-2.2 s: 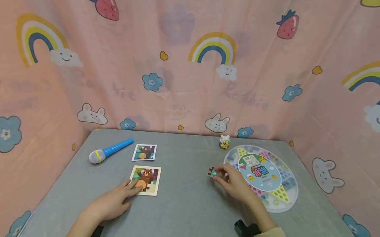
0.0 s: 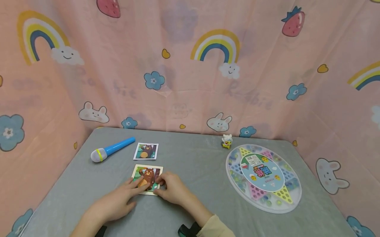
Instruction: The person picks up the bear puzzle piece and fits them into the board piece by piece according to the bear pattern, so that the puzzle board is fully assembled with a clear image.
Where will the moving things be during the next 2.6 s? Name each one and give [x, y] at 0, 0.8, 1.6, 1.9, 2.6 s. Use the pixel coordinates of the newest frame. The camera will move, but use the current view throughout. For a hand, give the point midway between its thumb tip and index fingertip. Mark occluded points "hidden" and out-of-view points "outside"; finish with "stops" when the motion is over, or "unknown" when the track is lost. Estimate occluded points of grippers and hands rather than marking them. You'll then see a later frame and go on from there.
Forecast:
left hand: [150, 193] [152, 196] [152, 196] [152, 195] [133, 168]
right hand: [161, 187] [160, 188] [159, 190] [159, 190] [216, 165]

